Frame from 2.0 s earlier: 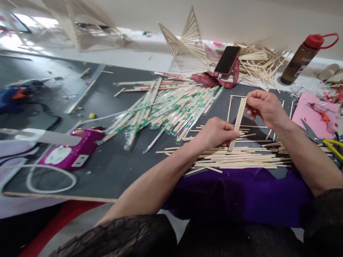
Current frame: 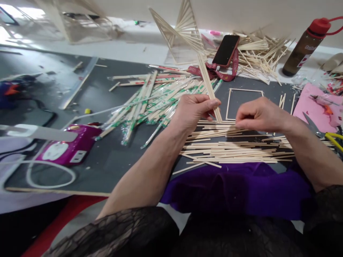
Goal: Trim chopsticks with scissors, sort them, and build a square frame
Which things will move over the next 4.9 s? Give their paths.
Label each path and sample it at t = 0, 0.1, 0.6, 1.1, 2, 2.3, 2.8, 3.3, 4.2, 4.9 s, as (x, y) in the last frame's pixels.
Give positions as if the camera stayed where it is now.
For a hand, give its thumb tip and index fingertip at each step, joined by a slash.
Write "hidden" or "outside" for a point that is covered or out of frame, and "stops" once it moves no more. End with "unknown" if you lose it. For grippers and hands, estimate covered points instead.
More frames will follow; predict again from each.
small bundle of wooden chopsticks: (210, 89) (210, 90) (206, 87) (203, 84) (205, 87) (200, 83) (191, 78) (192, 78) (190, 77) (187, 76)
single wooden chopstick: hidden hidden hidden hidden hidden hidden (221, 127) (222, 134) (225, 120) (225, 120)
left hand: (221, 102)/(218, 107) (220, 101)/(218, 106) (217, 97)/(215, 103) (214, 97)/(213, 102) (217, 99)/(215, 103) (212, 96)/(211, 100) (205, 90)/(204, 95) (209, 88)/(204, 96) (205, 89)/(203, 94) (205, 87)/(202, 94)
right hand: (237, 125)/(239, 130) (238, 135)/(239, 141) (240, 139)/(241, 142) (243, 138)/(243, 142) (237, 141)/(234, 144) (239, 138)/(237, 141) (244, 136)/(242, 140) (242, 138)/(239, 143) (241, 143)/(241, 146) (233, 134)/(229, 134)

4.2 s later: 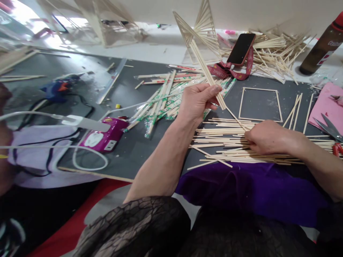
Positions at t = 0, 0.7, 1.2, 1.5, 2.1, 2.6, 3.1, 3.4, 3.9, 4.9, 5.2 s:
small bundle of wooden chopsticks: (208, 75) (206, 74) (207, 74) (207, 74) (205, 73) (207, 74) (211, 76) (212, 77) (216, 80) (223, 86) (222, 84)
pile of unwrapped wooden chopsticks: (241, 144) (243, 144) (239, 146) (240, 146) (239, 145) (239, 144) (241, 143) (241, 141) (244, 143) (247, 141) (247, 141)
left hand: (221, 87)/(219, 92) (221, 86)/(218, 92) (220, 84)/(217, 92) (218, 85)/(218, 92) (219, 85)/(217, 91) (221, 86)/(219, 92) (227, 89)/(221, 94) (227, 90)/(222, 94) (231, 94)/(225, 97) (235, 98)/(229, 101) (231, 97)/(228, 102)
right hand: (253, 142)/(252, 145) (246, 132)/(241, 132) (246, 144)/(242, 148) (248, 138)/(245, 140) (245, 141)/(243, 145) (251, 141)/(252, 144) (255, 136)/(254, 140) (254, 137)/(252, 142) (255, 132)/(251, 136) (273, 153)/(273, 156) (277, 152)/(276, 155)

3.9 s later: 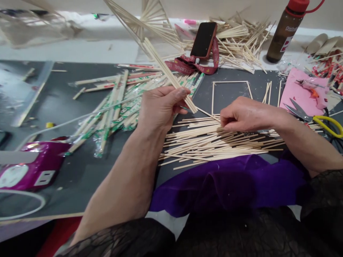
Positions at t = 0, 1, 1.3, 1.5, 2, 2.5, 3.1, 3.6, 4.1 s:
small bundle of wooden chopsticks: (170, 76) (181, 82) (180, 80) (181, 81) (181, 82) (182, 82) (185, 85) (197, 92) (200, 96)
single wooden chopstick: hidden hidden hidden hidden hidden hidden (240, 108) (208, 87) (200, 93)
pile of unwrapped wooden chopsticks: (218, 141) (224, 138) (224, 138) (224, 139) (224, 138) (224, 139) (227, 142) stops
left hand: (193, 89)/(188, 94) (199, 94)/(194, 98) (196, 94)/(194, 99) (196, 95)/(195, 99) (195, 96)/(195, 100) (195, 96)/(196, 100) (198, 98)/(198, 99) (213, 101)/(211, 109) (213, 102)/(212, 109)
right hand: (229, 127)/(226, 132) (251, 145)/(252, 147) (255, 143)/(255, 146) (256, 152)/(256, 153) (255, 139)/(253, 143) (252, 143)/(252, 144) (245, 126)/(248, 129) (210, 110)/(216, 106) (211, 111)/(215, 113)

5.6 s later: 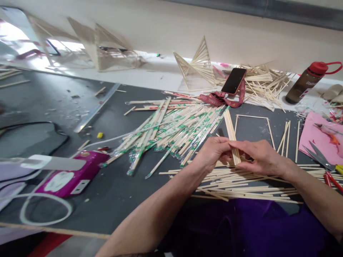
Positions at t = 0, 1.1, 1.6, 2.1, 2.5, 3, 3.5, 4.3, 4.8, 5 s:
small bundle of wooden chopsticks: (232, 137) (248, 153) (249, 156) (248, 154) (249, 158) (233, 141) (231, 139) (232, 139) (212, 126) (212, 126)
left hand: (238, 147)/(236, 151) (247, 163)/(239, 173) (255, 161)/(251, 159) (257, 162)/(254, 160) (259, 165)/(257, 164) (242, 142)/(244, 144) (237, 139)/(240, 139) (241, 139)/(242, 143) (227, 128)/(225, 128) (222, 127)/(222, 128)
right hand: (237, 165)/(228, 145) (251, 138)/(244, 137) (246, 137)/(249, 141) (244, 136)/(249, 141) (243, 140)/(246, 144) (244, 152)/(242, 127) (237, 169)/(231, 142) (240, 168)/(237, 140) (255, 142)/(251, 146) (251, 149)/(254, 153)

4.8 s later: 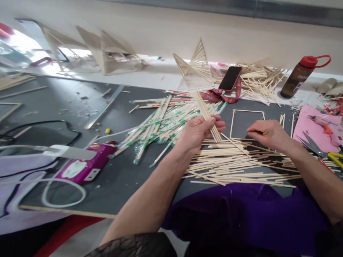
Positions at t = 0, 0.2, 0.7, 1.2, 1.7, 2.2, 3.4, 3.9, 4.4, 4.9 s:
small bundle of wooden chopsticks: (208, 117) (208, 118) (208, 119) (209, 119) (212, 121) (217, 125) (247, 113) stops
left hand: (221, 119)/(220, 120) (217, 119)/(217, 120) (219, 119)/(219, 121) (220, 119)/(220, 121) (223, 123)/(222, 123) (229, 128)/(225, 128) (255, 120)/(251, 124) (254, 117)/(253, 121) (252, 114)/(252, 119) (254, 114)/(253, 119)
right hand: (248, 133)/(246, 137) (246, 140)/(249, 144) (240, 155)/(245, 157) (233, 157)/(236, 149) (231, 172)/(232, 163) (272, 128)/(270, 129) (244, 109)/(248, 115) (247, 107)/(252, 114) (247, 104)/(249, 110) (247, 105)/(248, 110)

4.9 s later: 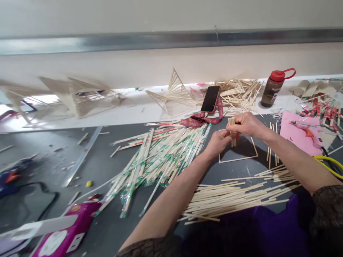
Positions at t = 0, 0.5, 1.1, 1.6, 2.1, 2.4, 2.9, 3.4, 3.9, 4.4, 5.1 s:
small bundle of wooden chopsticks: (233, 133) (233, 132) (230, 143) (232, 150) (231, 153) (228, 150) (225, 154) (219, 152) (226, 157) (207, 146) (212, 145)
pair of wooden chopsticks: hidden hidden hidden hidden hidden hidden (229, 151) (249, 126) (258, 150) (236, 160) (260, 120)
left hand: (238, 134)/(239, 137) (239, 134)/(239, 136) (236, 139)/(239, 142) (239, 150)/(238, 152) (238, 151)/(235, 153) (238, 151)/(234, 152) (235, 154)/(232, 155) (228, 150)/(228, 151) (230, 153)/(235, 154) (215, 144)/(216, 141) (221, 147)/(221, 145)
right hand: (229, 129)/(232, 133) (229, 128)/(231, 131) (225, 131)/(231, 135) (226, 134)/(230, 134) (225, 133)/(235, 138) (222, 136)/(226, 137) (221, 142)/(226, 140) (245, 114)/(246, 114) (255, 137)/(259, 138) (233, 155)/(240, 155) (259, 123)/(263, 127)

